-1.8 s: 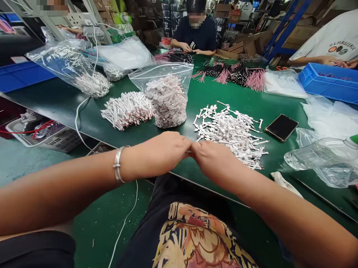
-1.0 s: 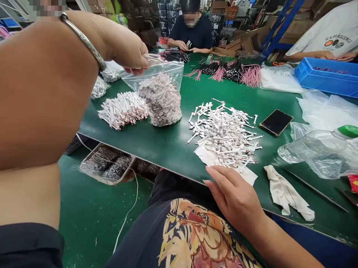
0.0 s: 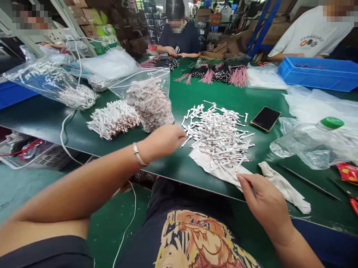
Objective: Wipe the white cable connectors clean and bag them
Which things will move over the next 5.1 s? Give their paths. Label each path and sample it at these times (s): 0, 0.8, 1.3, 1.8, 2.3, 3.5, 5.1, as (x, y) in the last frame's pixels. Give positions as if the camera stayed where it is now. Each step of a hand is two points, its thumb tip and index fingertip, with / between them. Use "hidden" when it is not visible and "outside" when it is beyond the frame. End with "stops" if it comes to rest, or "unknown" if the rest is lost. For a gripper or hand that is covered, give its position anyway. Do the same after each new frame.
crumpled white rag: (284, 186) (284, 186) (284, 186) (284, 186) (284, 186) (271, 166) hidden
white cable connector: hidden (202, 159) (197, 160) (181, 164) hidden hidden hidden
right hand: (240, 182)/(239, 179) (210, 172)/(212, 156) (206, 171)/(202, 168) (200, 196)/(194, 189) (220, 213)/(214, 217) (259, 161)/(269, 165) unknown

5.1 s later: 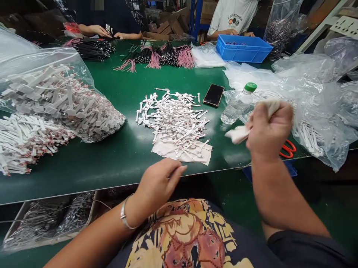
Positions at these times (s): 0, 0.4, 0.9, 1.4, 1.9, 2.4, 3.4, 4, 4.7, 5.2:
crumpled white rag: hidden (258, 85) (279, 94) hidden hidden hidden hidden (229, 137) (225, 132) hidden
clear plastic bottle with green cap: (238, 104) (237, 108) (241, 104) (231, 107) stops
left hand: (184, 169)/(182, 173) (155, 156)/(157, 154) (163, 157)/(164, 155) (164, 158)/(164, 157) (163, 158)/(164, 158) (163, 158)/(165, 158) (164, 159)/(165, 159) (164, 156)/(164, 157) (162, 163)/(169, 158) (164, 164)/(170, 158)

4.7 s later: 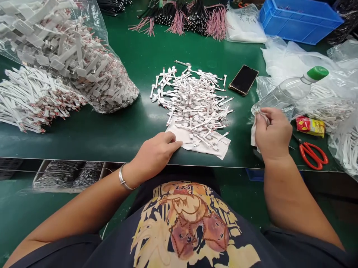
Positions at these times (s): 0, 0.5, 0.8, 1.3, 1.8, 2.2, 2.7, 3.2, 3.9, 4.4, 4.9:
crumpled white rag: (256, 127) hidden hidden hidden (266, 130) stops
left hand: (174, 147)/(181, 144) (176, 149)/(183, 144) (176, 149)/(182, 146) (176, 150)/(183, 147) (168, 145)/(170, 139) (171, 144)/(170, 145) (172, 134)/(173, 141) (179, 134)/(178, 135) (196, 150)/(194, 147) (196, 150)/(193, 152) (197, 150)/(194, 149)
right hand: (257, 117)/(256, 111) (189, 144)/(186, 145) (195, 144)/(194, 145) (211, 139)/(203, 140) (226, 132)/(223, 127) (187, 140)/(189, 143) (185, 149)/(182, 148) (209, 156)/(206, 154) (210, 149)/(206, 146) (208, 151)/(198, 143) (213, 145)/(210, 142)

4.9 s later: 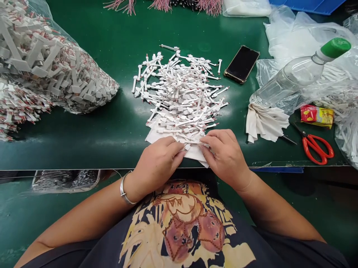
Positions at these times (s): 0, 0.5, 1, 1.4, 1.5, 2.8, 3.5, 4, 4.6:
bunch of white cable connectors: hidden hidden hidden (135, 172) (134, 173) (135, 137) (131, 157) (131, 166) (148, 176)
white cable connector: hidden hidden (173, 158) (163, 167) (162, 169) hidden hidden hidden hidden
left hand: (185, 152)/(183, 150) (181, 147)/(179, 146) (160, 163)/(165, 159) (152, 171)/(155, 164) (151, 172)/(155, 166) (152, 138)/(153, 135) (148, 155)/(149, 153) (147, 169)/(149, 161) (152, 148)/(152, 152)
right hand: (204, 146)/(200, 142) (202, 141)/(202, 142) (189, 165)/(183, 153) (178, 172)/(169, 167) (177, 174)/(167, 169) (179, 166)/(177, 161) (177, 156)/(169, 144) (178, 165)/(168, 161) (201, 143)/(201, 140)

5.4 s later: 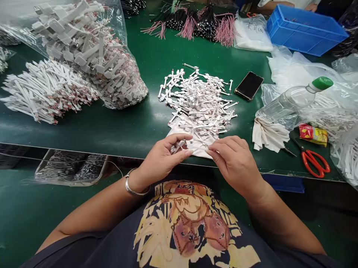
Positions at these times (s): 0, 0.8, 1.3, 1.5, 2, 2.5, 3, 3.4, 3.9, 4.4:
bunch of white cable connectors: (178, 147) (169, 164) (169, 166) (167, 159) (173, 154) (167, 159) (161, 164) (159, 164) (167, 153) (166, 155)
white cable connector: hidden hidden hidden (200, 137) (195, 150) (188, 158) hidden hidden hidden hidden
white cable connector: hidden hidden hidden hidden hidden hidden hidden hidden (195, 145) (192, 154)
left hand: (192, 152)/(193, 140) (183, 146)/(178, 154) (177, 145)/(179, 145) (180, 147)/(178, 149) (188, 157)/(187, 151) (181, 154)/(178, 163) (170, 143)/(169, 153) (171, 150)/(168, 151) (185, 158)/(181, 141) (182, 157)/(181, 153)
right hand: (210, 152)/(209, 151) (196, 167)/(194, 166) (196, 139)/(198, 140) (202, 136)/(203, 138) (205, 150)/(207, 145) (200, 163)/(199, 164) (183, 175)/(180, 173) (197, 128)/(194, 129) (209, 139)/(213, 141) (204, 156)/(204, 149)

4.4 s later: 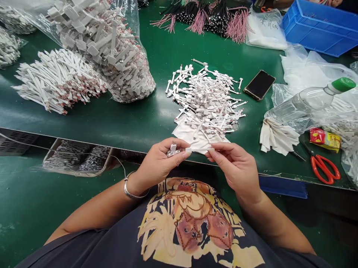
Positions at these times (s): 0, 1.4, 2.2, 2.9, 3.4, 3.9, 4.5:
bunch of white cable connectors: (173, 150) (179, 157) (171, 159) (154, 161) (139, 163) (155, 166) (162, 123)
white cable connector: hidden hidden hidden (182, 154) (162, 158) (169, 152) hidden
left hand: (190, 154)/(188, 149) (186, 143)/(187, 147) (190, 167)/(188, 151) (169, 168)/(169, 146) (156, 162)/(159, 155) (159, 139)/(162, 147) (170, 113)/(174, 119)
right hand: (212, 154)/(212, 146) (225, 153)/(223, 151) unknown

